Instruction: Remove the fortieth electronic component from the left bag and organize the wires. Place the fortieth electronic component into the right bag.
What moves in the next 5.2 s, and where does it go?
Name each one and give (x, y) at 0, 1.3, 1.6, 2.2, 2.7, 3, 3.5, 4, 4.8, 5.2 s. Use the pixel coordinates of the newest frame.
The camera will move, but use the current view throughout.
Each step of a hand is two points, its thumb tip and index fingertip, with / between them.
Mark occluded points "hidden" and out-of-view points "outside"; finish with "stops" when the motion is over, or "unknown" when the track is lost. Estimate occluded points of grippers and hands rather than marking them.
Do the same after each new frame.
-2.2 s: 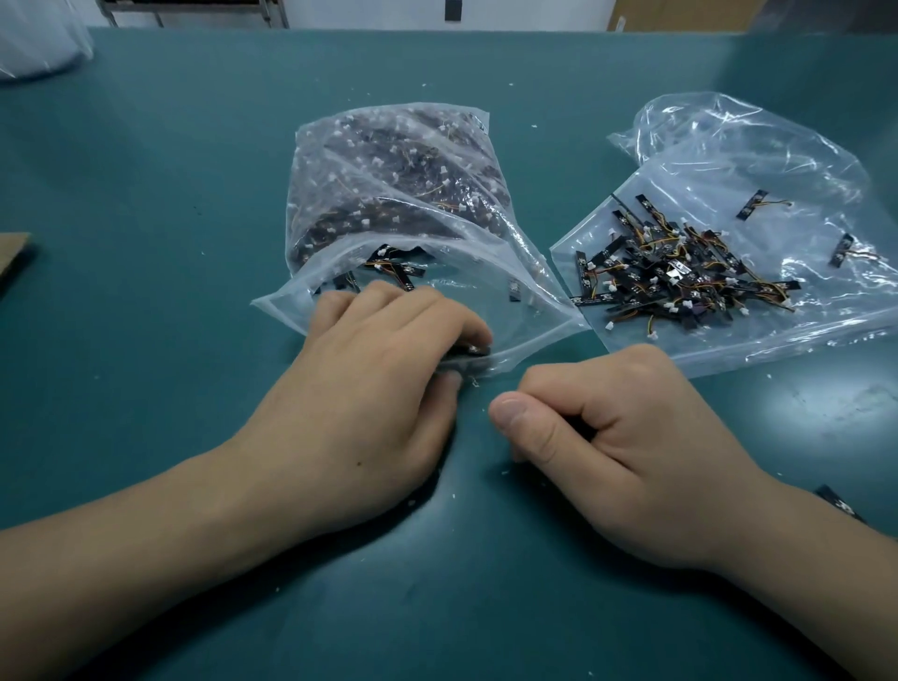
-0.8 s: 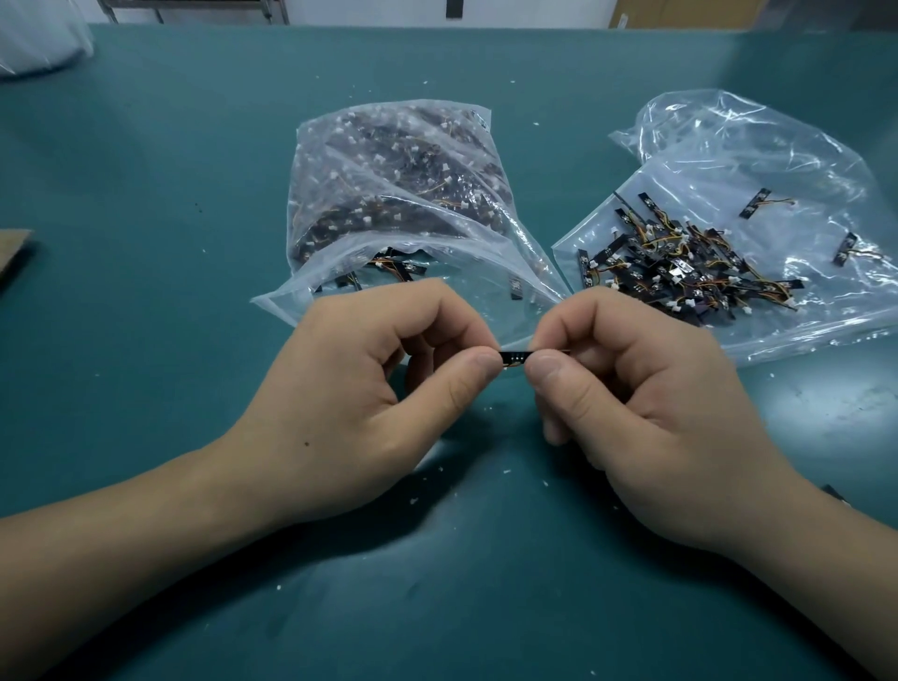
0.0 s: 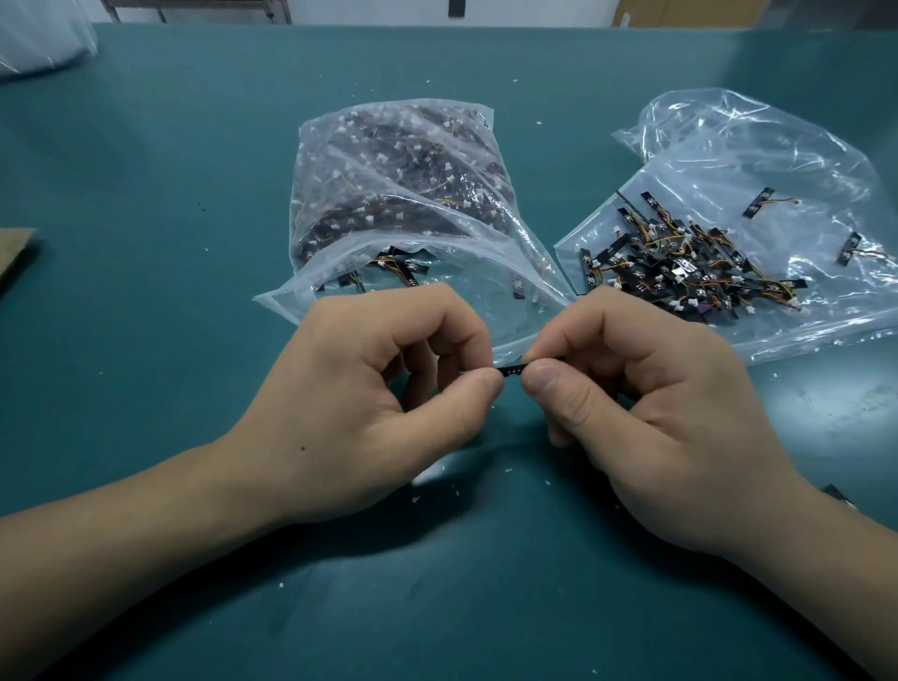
black circuit strip with wires and white plug: (512, 369) (503, 369) (505, 378) (509, 387) (503, 384) (508, 399) hidden hidden hidden hidden
left hand: (492, 371)/(478, 378) (478, 357)/(456, 421) (488, 365)/(456, 423) (488, 365)/(480, 420) (483, 355)/(473, 414) (483, 360)/(483, 416) (446, 336)/(475, 317) (456, 368)/(478, 334) (484, 352)/(468, 311) (486, 346)/(487, 277)
right hand: (534, 363)/(537, 378) (524, 369)/(529, 394) (518, 378)/(536, 407) (515, 386)/(536, 418) (508, 388)/(526, 415) (524, 394)/(556, 448) (558, 336)/(526, 366) (542, 355)/(513, 380) (488, 414)/(485, 370) (477, 432)/(486, 430)

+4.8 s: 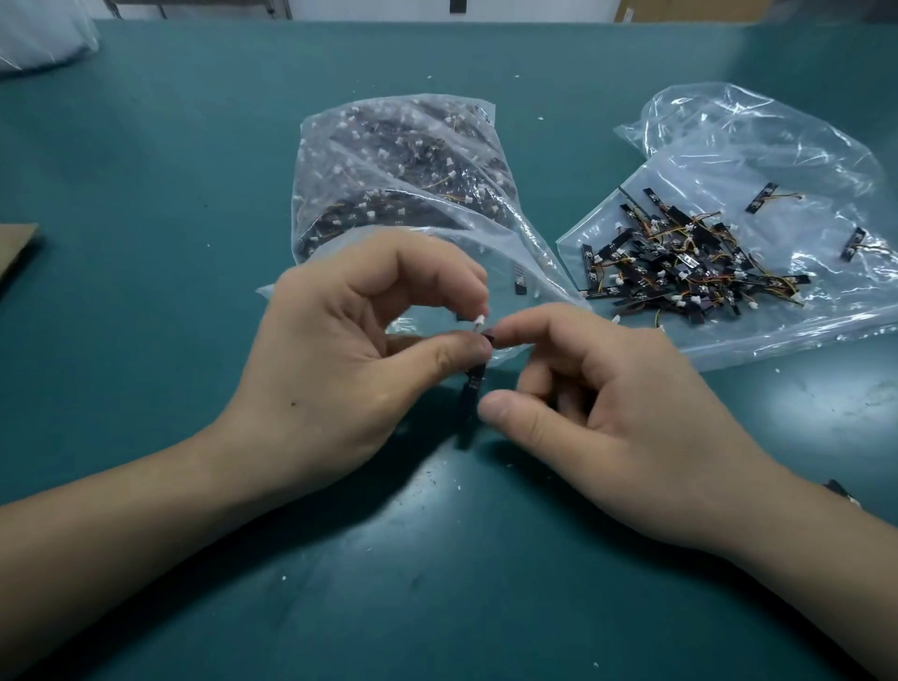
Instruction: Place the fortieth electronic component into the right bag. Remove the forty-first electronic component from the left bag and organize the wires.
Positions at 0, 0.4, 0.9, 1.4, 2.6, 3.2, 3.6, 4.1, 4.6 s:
black circuit strip with wires and white plug: (477, 371) (480, 371) (490, 386) (520, 361) (507, 366) (505, 367) (508, 354) (517, 343) (517, 355)
left hand: (485, 345)/(469, 303) (487, 339)/(488, 269) (500, 349)/(464, 344) (496, 329)/(496, 323) (495, 345)/(483, 403) (488, 356)/(480, 408) (486, 324)/(477, 406) (489, 345)/(490, 346) (495, 362)/(486, 363)
right hand: (488, 407)/(485, 363) (477, 425)/(486, 423) (477, 419)/(480, 421) (546, 367)/(557, 412) (514, 373)/(522, 402) (517, 366)/(519, 402) (518, 370)/(513, 358) (532, 365)/(543, 357) (530, 370)/(543, 369)

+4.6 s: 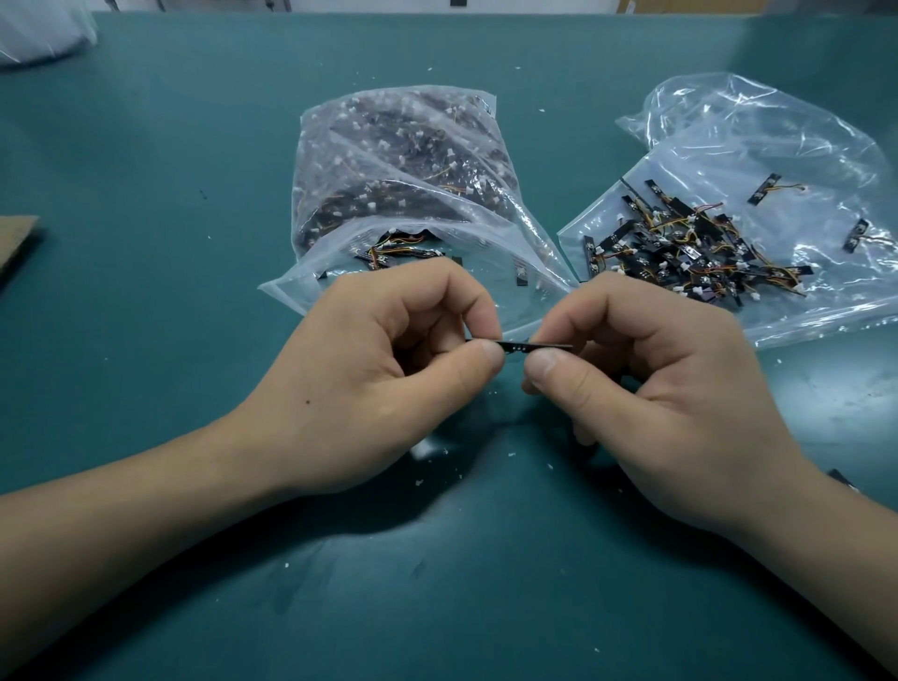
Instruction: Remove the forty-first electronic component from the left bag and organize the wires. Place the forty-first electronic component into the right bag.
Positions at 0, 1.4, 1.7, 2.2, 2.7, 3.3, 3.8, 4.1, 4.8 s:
black circuit strip with wires and white plug: (518, 345) (520, 358) (514, 356) (642, 316) (814, 262) stops
black circuit strip with wires and white plug: (457, 261) (457, 261) (457, 261) (462, 282) (466, 298) (499, 324) (500, 347) (510, 328) (507, 306)
left hand: (496, 352)/(487, 353) (500, 348)/(484, 368) (493, 344)/(474, 368) (468, 341)/(489, 308) (467, 348)/(478, 326) (462, 322)/(469, 303) (481, 346)/(466, 330) (482, 314)/(483, 310) (473, 310)/(482, 324)
right hand: (531, 360)/(544, 358) (538, 352)/(537, 379) (529, 362)/(534, 397) (550, 324)/(518, 340) (517, 370)/(506, 393) (522, 347)/(530, 320) (519, 362)/(528, 369) (533, 338)/(532, 334) (516, 372)/(483, 318)

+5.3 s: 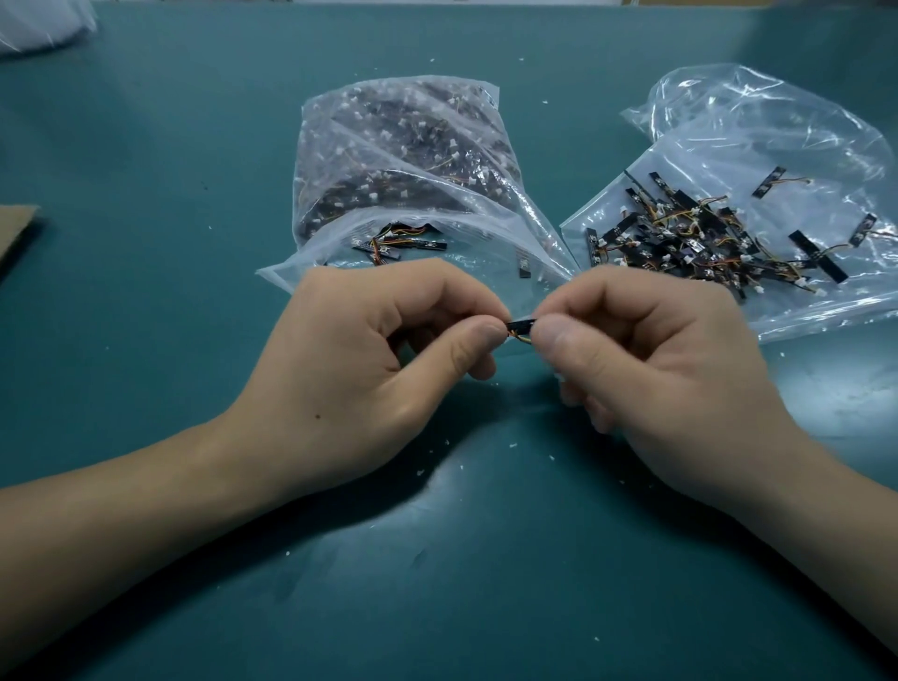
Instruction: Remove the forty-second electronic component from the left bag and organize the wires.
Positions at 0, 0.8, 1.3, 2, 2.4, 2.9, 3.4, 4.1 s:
left hand: (493, 319)/(508, 324) (496, 339)/(493, 347) (486, 328)/(488, 336) (496, 336)/(481, 355) (494, 333)/(471, 355) (493, 328)/(483, 351) (492, 334)/(477, 360) (496, 312)/(487, 363)
right hand: (542, 324)/(541, 347) (522, 353)/(544, 374) (517, 355)/(527, 365) (526, 352)/(539, 371) (519, 351)/(529, 368) (526, 341)/(534, 362) (524, 347)/(535, 363) (520, 352)/(543, 375)

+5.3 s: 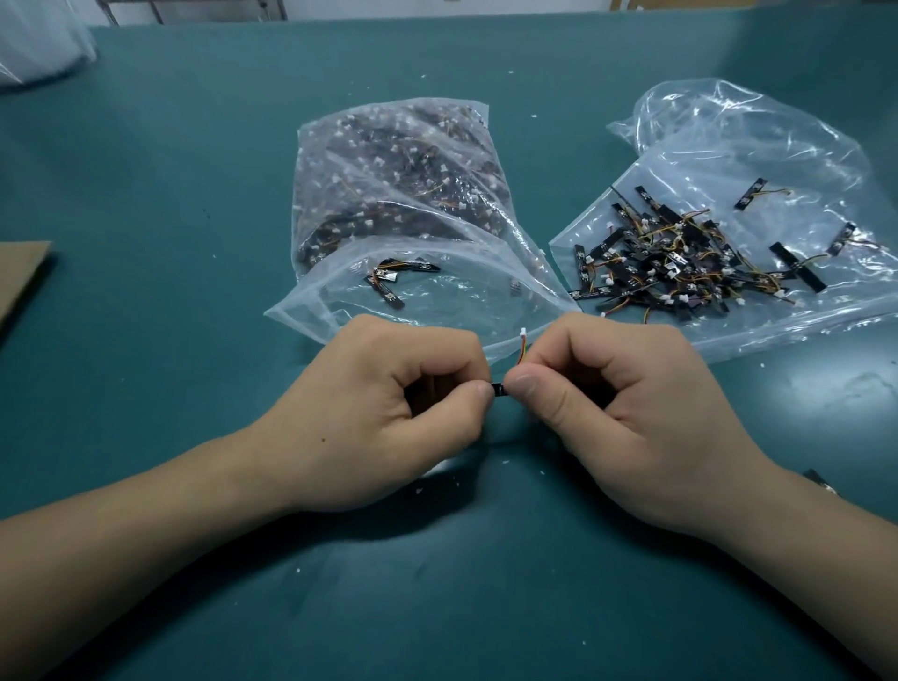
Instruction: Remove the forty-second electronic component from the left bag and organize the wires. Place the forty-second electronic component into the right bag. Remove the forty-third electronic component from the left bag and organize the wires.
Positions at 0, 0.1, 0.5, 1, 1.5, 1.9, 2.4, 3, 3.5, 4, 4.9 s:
black circuit strip with wires and white plug: hidden hidden hidden hidden (456, 363) (466, 331) (524, 338) (505, 351) (513, 345) (506, 350) (508, 360)
left hand: (482, 384)/(461, 419) (481, 391)/(465, 427) (475, 366)/(460, 405) (462, 357)/(452, 299) (436, 345)/(473, 335) (447, 327)/(467, 318) (482, 350)/(480, 323) (479, 350)/(472, 354) (483, 343)/(485, 309) (481, 345)/(485, 343) (494, 358)/(475, 357)
right hand: (505, 368)/(529, 396) (504, 372)/(528, 401) (514, 371)/(522, 408) (523, 371)/(489, 378) (482, 433)/(478, 440) (501, 391)/(491, 358) (540, 345)/(532, 362) (522, 358)/(527, 360) (530, 354)/(535, 349) (525, 361)/(531, 360) (521, 368)/(533, 368)

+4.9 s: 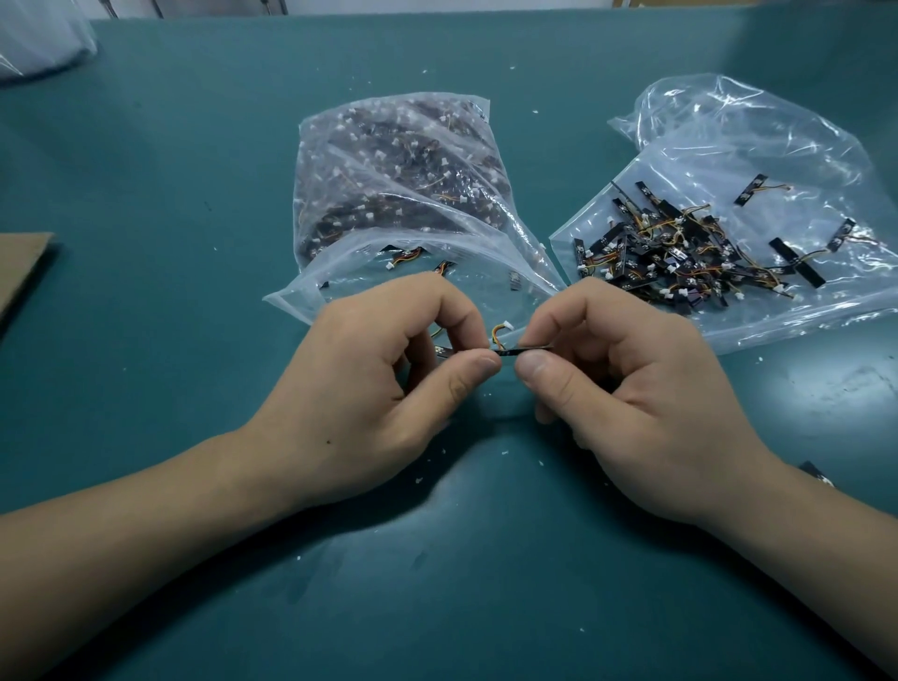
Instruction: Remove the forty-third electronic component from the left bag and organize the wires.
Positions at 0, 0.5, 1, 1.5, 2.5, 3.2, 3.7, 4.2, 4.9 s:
black circuit strip with wires and white plug: (508, 351) (508, 355) (507, 360) (508, 363) (507, 356) (502, 360) (497, 359) (500, 386) (503, 404)
left hand: (494, 348)/(475, 348) (493, 352)/(473, 355) (494, 347)/(473, 351) (498, 359)/(477, 358) (492, 350)/(470, 363) (489, 332)/(464, 362) (473, 352)/(464, 372) (478, 373)/(466, 393) (476, 388)/(457, 405)
right hand: (521, 359)/(533, 358) (519, 362)/(533, 364) (515, 371)/(528, 368) (518, 368)/(533, 366) (510, 367)/(519, 365) (513, 352)/(513, 383) (517, 355)/(525, 387) (516, 376)/(537, 410) (517, 407)/(542, 426)

